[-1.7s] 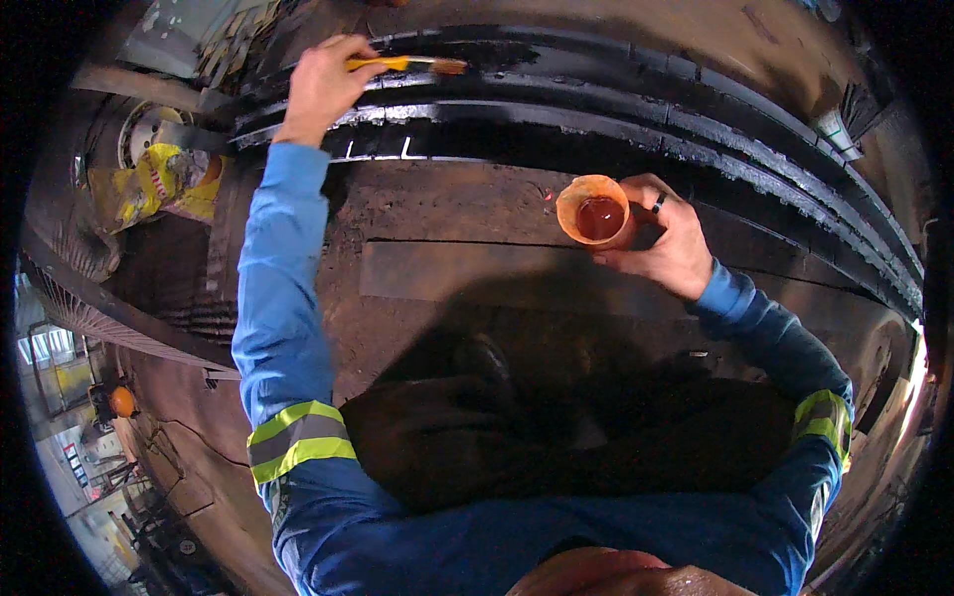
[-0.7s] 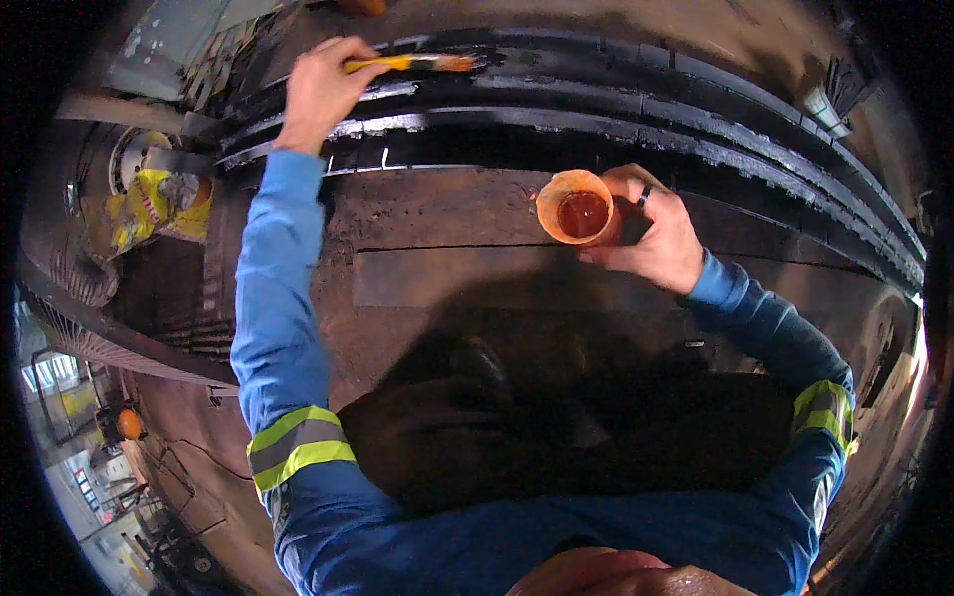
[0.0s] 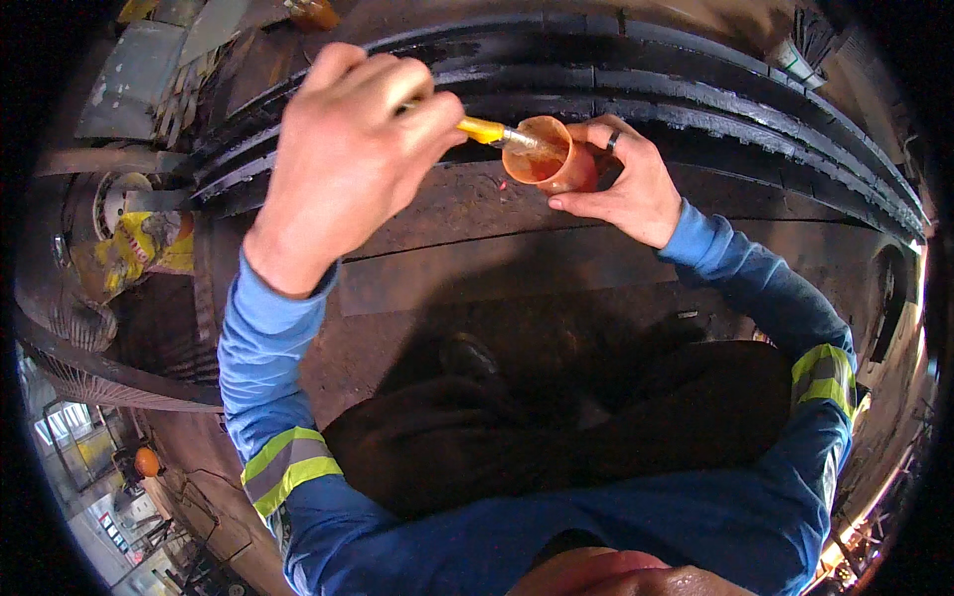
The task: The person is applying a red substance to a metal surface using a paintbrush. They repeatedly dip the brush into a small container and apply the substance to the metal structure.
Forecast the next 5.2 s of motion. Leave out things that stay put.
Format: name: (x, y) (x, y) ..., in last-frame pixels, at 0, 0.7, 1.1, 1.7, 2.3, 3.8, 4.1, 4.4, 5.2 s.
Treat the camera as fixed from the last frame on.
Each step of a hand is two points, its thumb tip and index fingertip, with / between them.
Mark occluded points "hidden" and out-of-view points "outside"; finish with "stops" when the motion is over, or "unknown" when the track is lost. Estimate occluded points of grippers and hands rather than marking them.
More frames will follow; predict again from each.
yellow-handled paintbrush: (495, 134) (470, 120) (445, 87) (384, 47) (451, 57) (431, 57) (467, 37) (435, 36) (471, 51)
small orange plastic cup: (549, 156) (563, 140) (557, 138) (559, 178) (548, 194) stops
left hand: (453, 143)/(454, 122) (420, 126)/(400, 123) (398, 111)/(388, 107) (348, 76)/(331, 62) (422, 63)/(408, 49) (395, 63)/(382, 53) (437, 44)/(421, 31) (409, 46)/(394, 35) (444, 54)/(434, 41)
right hand: (559, 203)/(563, 136) (567, 185)/(583, 125) (557, 195)/(574, 127) (569, 228)/(574, 161) (561, 238)/(556, 174) stops

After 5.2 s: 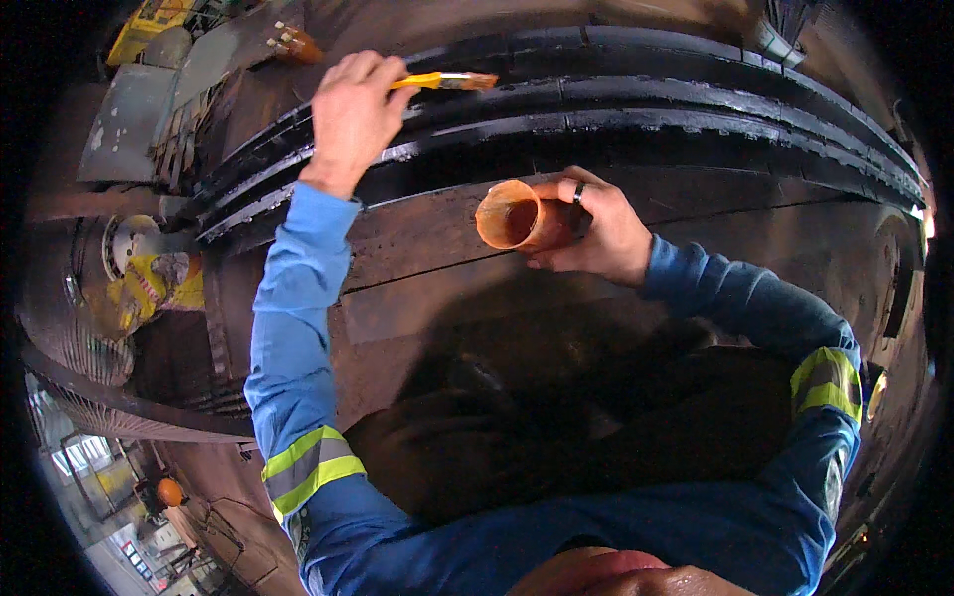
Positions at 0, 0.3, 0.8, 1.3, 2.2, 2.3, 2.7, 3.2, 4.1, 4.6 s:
yellow-handled paintbrush: (438, 80) (440, 46) (489, 69) (479, 87) (484, 40) (482, 39) (489, 70) (376, 106) (274, 139) (239, 179)
small orange plastic cup: (519, 218) (516, 218) (526, 220) (562, 212) (568, 201) (570, 200) (569, 199) (564, 207) (533, 221) (534, 215)
left hand: (413, 86)/(402, 75) (416, 58)/(397, 48) (457, 71)/(443, 59) (446, 84)/(428, 76) (462, 36)/(435, 35) (466, 39)/(439, 37) (479, 69)/(449, 64) (353, 106)/(330, 109) (254, 151)/(244, 155) (225, 190)/(211, 195)
right hand: (538, 259)/(525, 193) (535, 259)/(523, 193) (544, 263)/(533, 197) (573, 256)/(568, 189) (580, 252)/(576, 179) (582, 251)/(579, 179) (581, 250)/(579, 180) (578, 254)/(570, 186) (549, 261)/(535, 203) (549, 257)/(535, 200)

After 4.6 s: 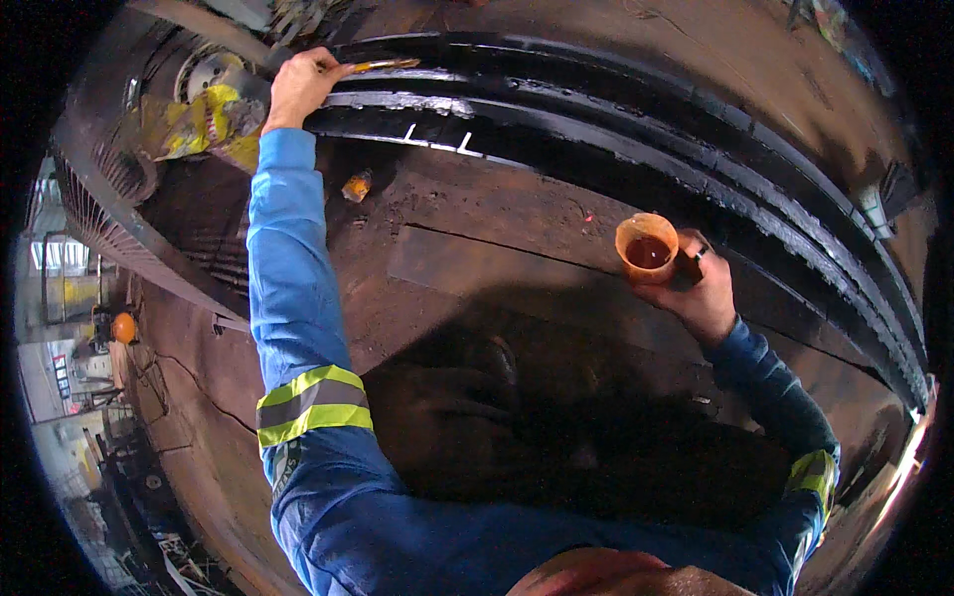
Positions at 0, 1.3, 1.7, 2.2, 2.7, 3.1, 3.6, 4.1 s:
yellow-handled paintbrush: (373, 66) (424, 25) (589, 40) (775, 298) (779, 272) (738, 261) (749, 259) (808, 284)
small orange plastic cup: (647, 249) (642, 251) (700, 248) (741, 293) (754, 288) (744, 293) (768, 287) (819, 316)
left hand: (354, 68)/(334, 65) (415, 11)/outside (520, 26)/outside (758, 275)/(771, 270) (758, 258)/(773, 250) (715, 254)/(721, 234) (737, 263)/(720, 248) (781, 277)/(790, 255)
right hand: (640, 290)/(654, 237) (641, 292)/(654, 240) (685, 295)/(711, 240) (725, 326)/(757, 284) (747, 326)/(769, 282) (741, 319)/(759, 275) (759, 319)/(784, 279) (798, 347)/(830, 309)

